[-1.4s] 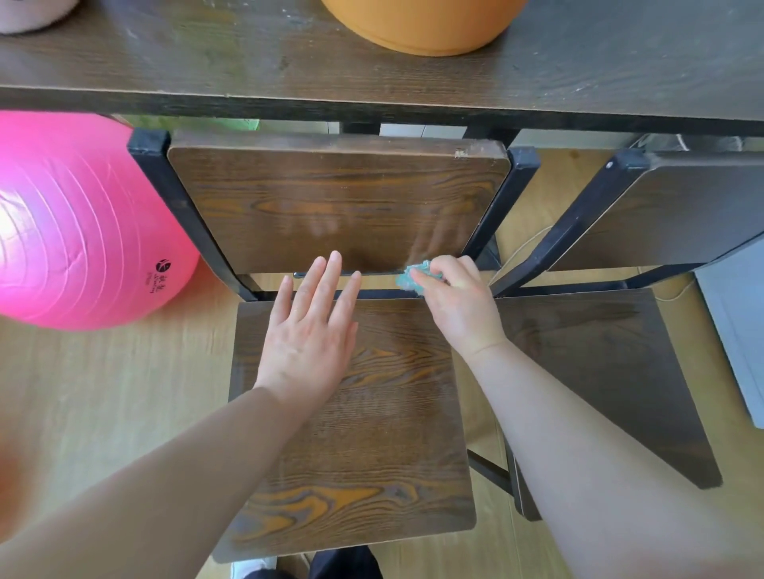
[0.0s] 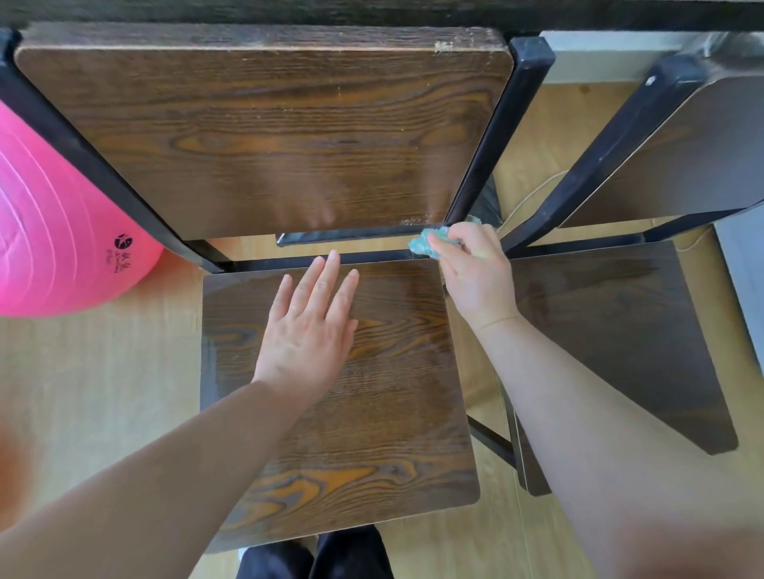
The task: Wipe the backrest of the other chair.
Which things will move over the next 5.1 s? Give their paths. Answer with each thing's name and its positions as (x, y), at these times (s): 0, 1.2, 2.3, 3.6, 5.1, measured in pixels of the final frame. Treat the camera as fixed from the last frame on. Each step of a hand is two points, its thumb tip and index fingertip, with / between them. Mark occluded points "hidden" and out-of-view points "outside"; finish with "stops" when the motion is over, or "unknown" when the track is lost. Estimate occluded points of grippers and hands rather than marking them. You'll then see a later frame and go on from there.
teal striped cleaning cloth: (431, 242) (460, 57) outside (245, 268) (157, 267)
left hand: (346, 317)/(344, 271) (277, 337)/(279, 272) (66, 304)/(27, 222) (156, 369)/(129, 310) (131, 351)/(95, 308)
right hand: (431, 245)/(438, 236) (467, 89)/(465, 35) outside (256, 290)/(240, 264) (151, 271)/(163, 281)

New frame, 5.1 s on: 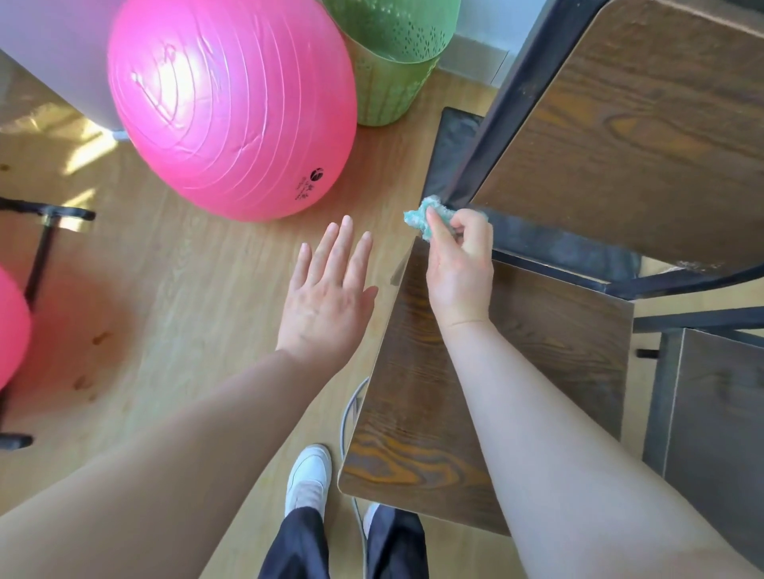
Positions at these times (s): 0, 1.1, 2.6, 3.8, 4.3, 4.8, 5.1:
teal striped cleaning cloth: (430, 217) (534, 379) (680, 280) (458, 226) (500, 227) (461, 199) (428, 237)
left hand: (368, 285)/(356, 233) (466, 352)/(467, 298) (499, 329)/(495, 280) (354, 288)/(356, 227) (336, 295)/(335, 235) (346, 288)/(346, 230) (345, 294)/(346, 240)
right hand: (422, 219)/(428, 232) (533, 383)/(561, 370) (684, 288)/(704, 289) (466, 235)/(485, 224) (513, 247)/(529, 216) (479, 209)/(477, 188) (437, 242)/(440, 231)

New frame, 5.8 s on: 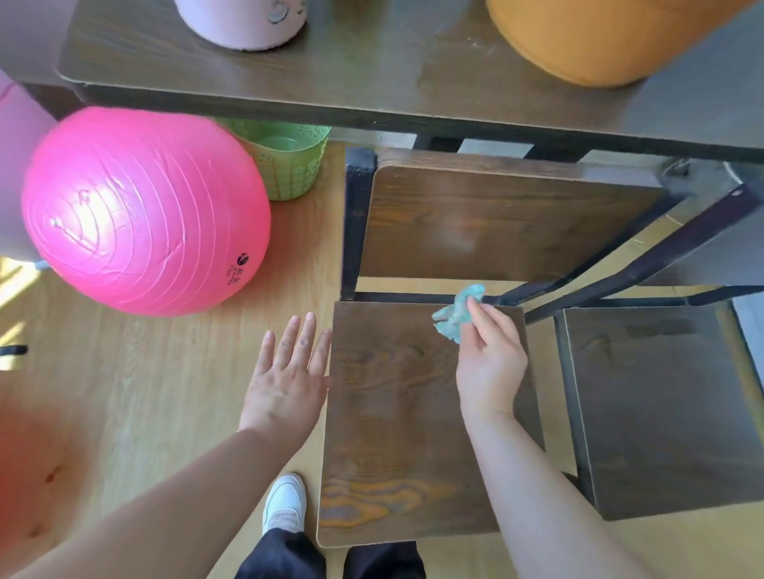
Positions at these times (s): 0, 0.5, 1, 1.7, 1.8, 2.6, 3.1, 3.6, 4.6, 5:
teal striped cleaning cloth: (460, 312) (661, 195) (573, 188) (443, 177) (430, 181) (435, 369) (454, 422) (475, 425) (481, 423) (471, 406)
left hand: (325, 366)/(319, 321) (389, 363)/(391, 316) (399, 352)/(396, 308) (332, 342)/(322, 294) (330, 344)/(318, 295) (366, 370)/(362, 324) (412, 414)/(403, 369) (426, 419)/(417, 376) (449, 425)/(436, 422) (424, 397)/(415, 403)
right hand: (469, 325)/(475, 301) (664, 209)/(690, 179) (581, 205)/(598, 176) (445, 196)/(463, 162) (432, 202)/(452, 169) (449, 367)/(448, 353) (471, 411)/(470, 403) (519, 432)/(516, 410) (514, 445)/(518, 451) (527, 405)/(527, 411)

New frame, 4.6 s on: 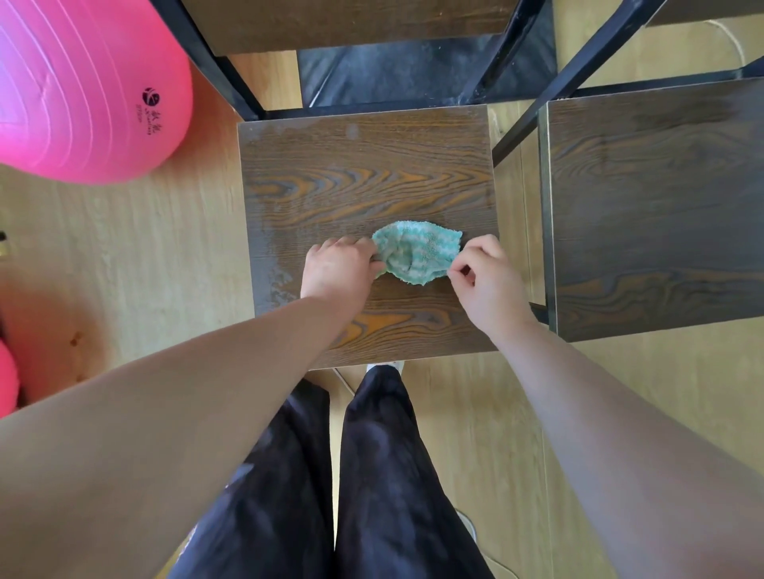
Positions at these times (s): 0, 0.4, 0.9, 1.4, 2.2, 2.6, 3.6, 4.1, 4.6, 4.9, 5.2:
teal striped cleaning cloth: (418, 251) (394, 227) (379, 221) (378, 243) (377, 178) (369, 146) (367, 230) (366, 232) (308, 233) (314, 237) (316, 228)
left hand: (378, 255)/(368, 254) (338, 223)/(332, 231) (303, 205)/(302, 228) (305, 218)/(303, 232) (296, 159)/(305, 159) (285, 145)/(292, 155) (288, 197)/(286, 202) (295, 244)/(284, 195) (258, 244)/(244, 193) (244, 249)/(228, 200) (236, 250)/(223, 200)
right hand: (456, 271)/(460, 277) (461, 219)/(460, 225) (452, 207)/(449, 214) (435, 220)/(432, 227) (468, 124)/(467, 124) (484, 146)/(487, 142) (425, 198)/(430, 197) (409, 228)/(418, 230) (314, 239)/(317, 234) (315, 246)/(328, 217) (330, 242)/(328, 224)

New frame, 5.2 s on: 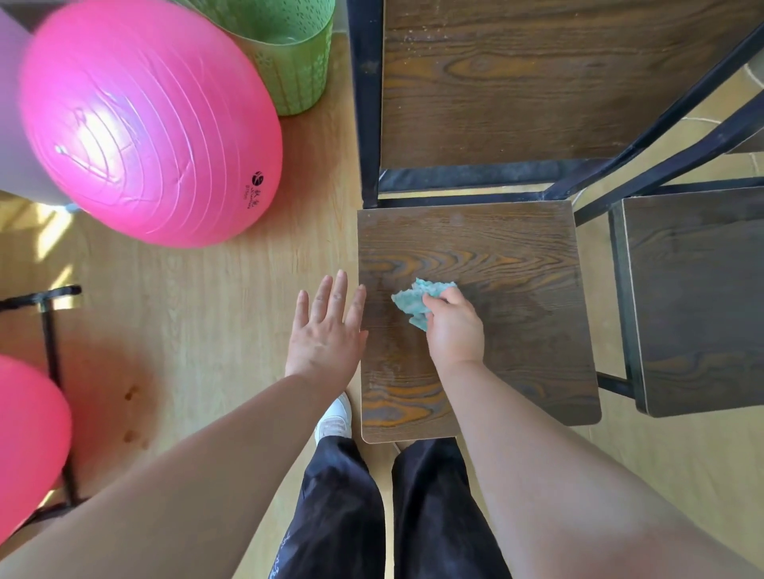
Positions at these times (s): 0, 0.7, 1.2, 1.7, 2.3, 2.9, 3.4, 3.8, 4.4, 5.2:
teal striped cleaning cloth: (420, 301) (663, 140) (603, 149) (459, 159) (485, 159) outside outside (396, 116) (404, 103) (366, 182)
left hand: (363, 322)/(355, 278) (440, 275)/(438, 226) (425, 277)/(417, 229) (361, 283)/(342, 235) (342, 278)/(317, 228) (383, 224)/(348, 156) (366, 148)/(311, 67) (342, 193)/(295, 127) (322, 204)/(273, 131) (313, 240)/(270, 182)
right hand: (434, 314)/(430, 297) (655, 157)/(671, 138) (590, 153)/(598, 148) (443, 158)/(444, 156) (474, 169)/(482, 154) outside (434, 5)/outside (404, 137)/(393, 105) (412, 135)/(402, 97) (383, 206)/(367, 175)

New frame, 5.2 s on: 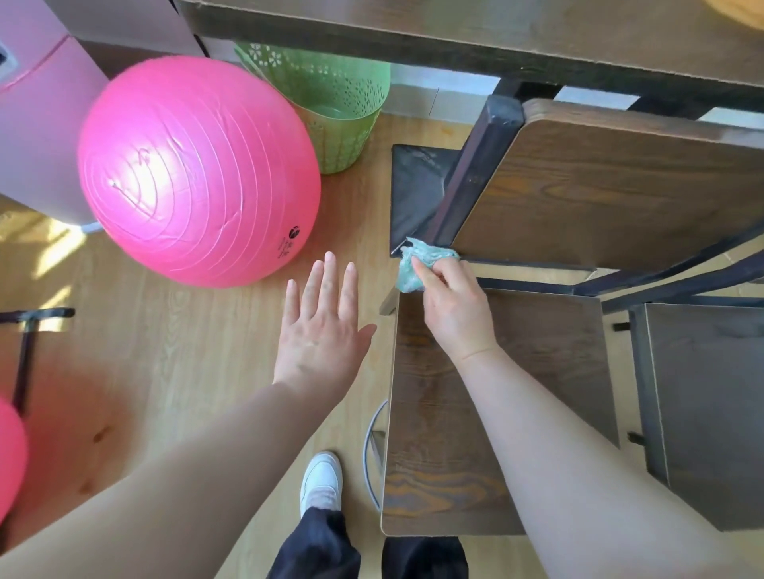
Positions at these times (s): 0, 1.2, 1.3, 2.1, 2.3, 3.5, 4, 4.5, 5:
teal striped cleaning cloth: (421, 263) outside (740, 132) (555, 216) (540, 232) (750, 139) (579, 257) outside (700, 222)
left hand: (372, 316)/(343, 256) (517, 340)/(497, 277) (514, 335)/(491, 273) (480, 321)/(454, 267) (474, 324)/(451, 267) (544, 304)/(527, 237) (542, 314)/(531, 251) (552, 308)/(551, 237) (552, 310)/(556, 243)
right hand: (434, 287)/(424, 257) (753, 169)/outside (697, 172)/(730, 133) (551, 231)/(543, 240) (535, 247)/(527, 257) (723, 165)/(726, 153) (569, 276)/(566, 278) outside (699, 234)/(678, 246)

